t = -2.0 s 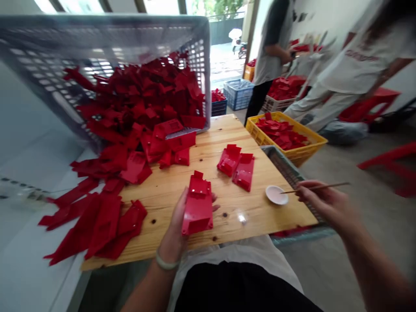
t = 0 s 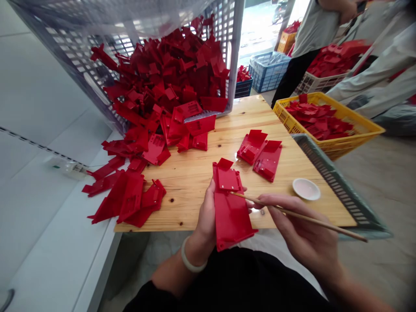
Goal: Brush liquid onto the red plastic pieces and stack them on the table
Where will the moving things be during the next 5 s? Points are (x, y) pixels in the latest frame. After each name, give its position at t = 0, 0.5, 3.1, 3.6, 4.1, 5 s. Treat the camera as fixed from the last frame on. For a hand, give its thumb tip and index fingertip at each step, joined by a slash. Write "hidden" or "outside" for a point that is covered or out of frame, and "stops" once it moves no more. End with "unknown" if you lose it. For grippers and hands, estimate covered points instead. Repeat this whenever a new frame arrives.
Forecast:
thin wooden brush: (298, 216) (297, 221) hidden (363, 184) (338, 183) (352, 185)
red plastic piece: (231, 206) (232, 206) (279, 153) stops
red plastic piece: (132, 196) (132, 196) (170, 180) (174, 171) (176, 156) (202, 171)
left hand: (213, 180)/(243, 188) (213, 176)/(238, 185) (167, 185)/(166, 177) (185, 170)/(176, 163) (184, 163)/(178, 144) (186, 160)/(203, 160)
right hand: (267, 209)/(260, 199) (263, 212)/(253, 205) unknown

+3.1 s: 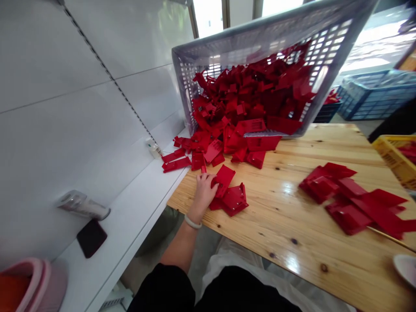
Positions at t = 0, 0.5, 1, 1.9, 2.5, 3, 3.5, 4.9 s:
red plastic piece: (222, 181) (233, 174) (252, 162) (277, 184) (303, 216) (300, 221) (301, 223) (301, 217)
left hand: (216, 184)/(217, 178) (237, 178)/(229, 169) (241, 171)/(240, 152) (247, 168)/(262, 175) (276, 189)/(310, 214) (293, 205)/(299, 199) (294, 207)/(300, 200) (273, 190)/(314, 225)

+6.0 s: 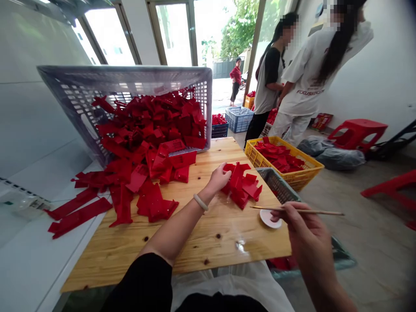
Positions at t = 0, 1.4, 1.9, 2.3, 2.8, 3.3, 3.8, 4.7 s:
thin wooden brush: (297, 211) hidden (296, 213) (300, 216) (289, 208) (259, 227) (259, 219) (245, 205)
red plastic piece: (150, 199) (149, 197) (148, 199) (153, 198) (192, 211) (204, 221) stops
left hand: (233, 173)/(231, 164) (161, 201)/(151, 200) (160, 203)/(146, 201) (147, 202)/(148, 193) (182, 205)/(200, 205) (192, 216)/(213, 218) (192, 215)/(214, 218) (190, 211)/(218, 216)

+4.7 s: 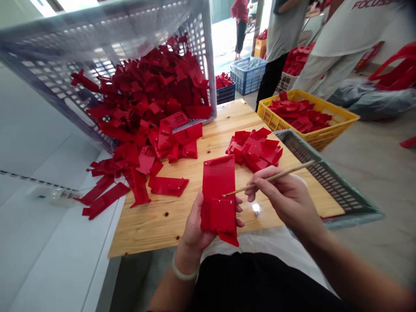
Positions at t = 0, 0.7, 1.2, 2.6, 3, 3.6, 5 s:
thin wooden brush: (269, 179) (285, 174) (343, 175) (328, 181) (324, 179) (335, 178) (290, 212)
red plastic piece: (219, 198) (222, 192) (238, 143) hidden hidden hidden hidden
red plastic piece: (168, 185) (168, 185) (168, 185) (177, 180) (174, 177) (197, 173) hidden
left hand: (203, 189)/(234, 191) (208, 179)/(229, 184) (232, 129)/(230, 128) (177, 176)/(165, 171) (179, 172)/(155, 165) (184, 179)/(198, 173) unknown
right hand: (255, 178)/(253, 184) (270, 172)/(266, 174) (322, 172)/(314, 170) (314, 179)/(311, 181) (312, 177)/(309, 180) (318, 176)/(317, 181) (256, 211)/(247, 208)

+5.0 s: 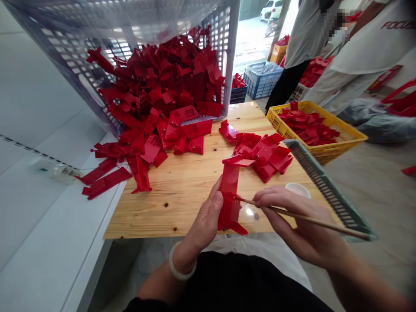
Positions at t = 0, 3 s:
thin wooden brush: (302, 217) (363, 207)
pile of red plastic pieces: (261, 153) (283, 156)
right hand: (265, 212)/(257, 207) (361, 201)/(349, 202)

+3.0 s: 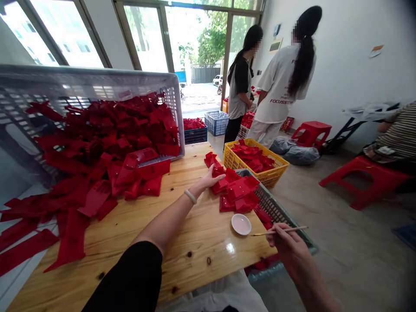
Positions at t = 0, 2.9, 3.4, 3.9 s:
thin wooden brush: (280, 231) (270, 224) (262, 221) (258, 220)
red plastic piece: hidden (168, 248) (164, 247) (162, 235)
left hand: (225, 175)/(217, 164) (165, 259)/(167, 259) (167, 256)/(163, 244) (156, 227)/(169, 229)
right hand: (276, 227)/(273, 229) (258, 221)/(261, 220) (250, 219)/(255, 221) (248, 219)/(254, 224)

